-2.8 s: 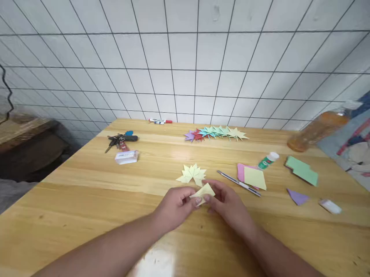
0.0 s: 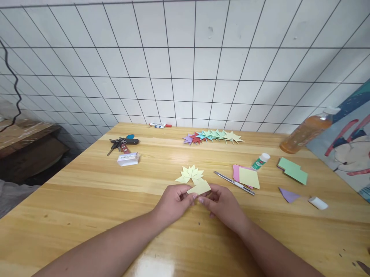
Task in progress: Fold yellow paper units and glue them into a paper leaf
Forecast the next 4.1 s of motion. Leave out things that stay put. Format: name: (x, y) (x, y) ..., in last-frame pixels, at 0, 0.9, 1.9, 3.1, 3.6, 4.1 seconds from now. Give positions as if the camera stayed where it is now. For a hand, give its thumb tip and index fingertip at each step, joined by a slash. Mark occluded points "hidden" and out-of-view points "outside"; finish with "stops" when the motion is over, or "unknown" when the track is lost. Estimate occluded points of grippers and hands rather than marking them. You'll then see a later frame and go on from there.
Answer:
left hand: (197, 194)/(195, 202) (192, 189)/(190, 196) (197, 195)/(193, 202) (200, 196)/(199, 207) (200, 197)/(198, 207) (198, 192)/(194, 203)
right hand: (199, 198)/(199, 195) (213, 180)/(213, 182) (206, 190)/(210, 196) (204, 189)/(207, 196) (205, 188)/(206, 195) (202, 197)/(201, 193)

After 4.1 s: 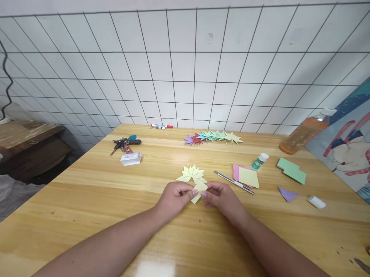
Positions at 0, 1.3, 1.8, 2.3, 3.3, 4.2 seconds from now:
yellow paper piece: (199, 191) (198, 211) (189, 190) (196, 200) (198, 189) (180, 179)
silver craft knife: (235, 182) (235, 182) (235, 182) (235, 182) (228, 179) (208, 197)
left hand: (198, 190)/(195, 202) (198, 194)/(197, 200) (185, 176)/(185, 182) (197, 190)/(196, 186) (199, 190)/(196, 196) (183, 183)/(182, 184)
right hand: (202, 195)/(201, 192) (199, 202)/(201, 207) (201, 200)/(204, 206) (202, 197)/(204, 204) (240, 183)/(234, 182) (211, 201)/(206, 200)

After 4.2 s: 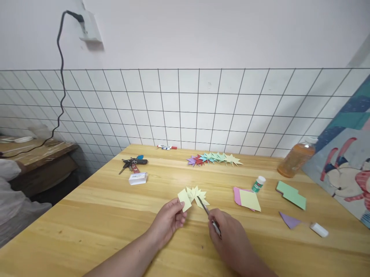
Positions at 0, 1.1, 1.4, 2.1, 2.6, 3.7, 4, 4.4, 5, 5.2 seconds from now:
silver craft knife: (210, 218) (201, 210) (199, 213) (197, 215) (199, 213) (200, 212) (200, 210) (199, 210) stops
right hand: (214, 223)/(209, 222) (213, 223)/(203, 208) (210, 225)/(201, 212) (209, 226)/(199, 215) (210, 223)/(202, 211) (211, 222)/(203, 209) (211, 221)/(203, 208) (211, 223)/(202, 209) stops

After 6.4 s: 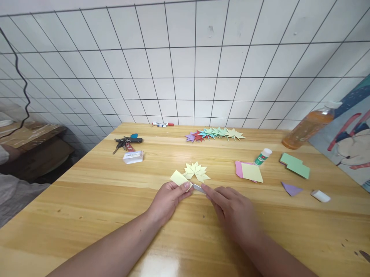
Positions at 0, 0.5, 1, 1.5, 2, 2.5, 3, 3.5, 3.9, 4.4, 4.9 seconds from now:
yellow paper piece: (181, 179) (181, 179) (182, 181) (183, 181) (183, 182) (184, 183) (185, 184) (186, 187) (188, 188) (187, 187) (186, 184)

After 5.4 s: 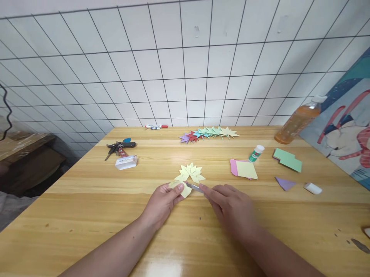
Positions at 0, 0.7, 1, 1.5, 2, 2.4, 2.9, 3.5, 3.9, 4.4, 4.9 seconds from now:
yellow paper piece: (181, 187) (185, 191) (189, 193) (190, 195) (191, 196) (191, 197) (192, 199) (193, 202) (193, 202) (191, 208) (191, 204)
silver craft knife: (196, 188) (196, 190) (195, 190) (196, 191) (196, 192) (196, 192) (196, 192) (197, 192) (197, 188) (198, 199) (225, 170)
left hand: (185, 185)/(189, 183) (182, 183)/(187, 176) (186, 186)/(191, 186) (187, 187)/(192, 185) (188, 189)/(194, 187) (189, 191)/(194, 188) (189, 193)/(194, 192) (191, 194)/(195, 194) (191, 193)/(194, 196) (198, 205)/(196, 202) (195, 196)/(191, 200)
right hand: (211, 196)/(199, 186) (209, 198)/(197, 187) (209, 198)/(197, 187) (211, 199)/(198, 187) (211, 200)/(198, 189) (211, 200)/(197, 189) (210, 200)/(198, 189) (210, 198)/(198, 188) (212, 196)/(200, 185) (197, 205)/(202, 210) (225, 174)/(224, 177)

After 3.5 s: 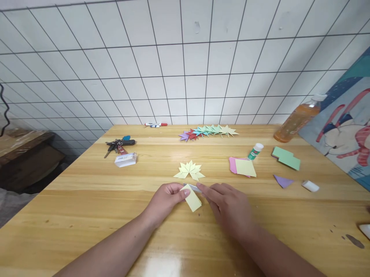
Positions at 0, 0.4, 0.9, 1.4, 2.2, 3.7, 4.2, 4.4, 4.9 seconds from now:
yellow paper piece: (192, 199) (192, 199) (190, 205) (189, 200) (188, 198) (186, 198) (186, 197) (186, 196) (186, 214)
silver craft knife: (196, 189) (196, 185) (197, 196) (224, 168) (230, 167) (232, 180) stops
yellow paper strip: hidden hidden hidden (219, 174) (225, 167) (227, 168) stops
left hand: (190, 191)/(194, 191) (190, 190)/(193, 193) (197, 201)/(194, 199) (194, 193)/(189, 196) (193, 194)/(189, 187) (195, 199)/(193, 189) (195, 198)/(192, 195) (197, 199)/(193, 196) (194, 203)/(198, 195)
right hand: (209, 195)/(197, 185) (211, 193)/(199, 183) (195, 202)/(201, 207) (224, 172)/(223, 174) (237, 171)/(231, 163) (198, 199)/(198, 203) (197, 200)/(193, 200) (197, 199)/(195, 201) (204, 206)/(191, 205)

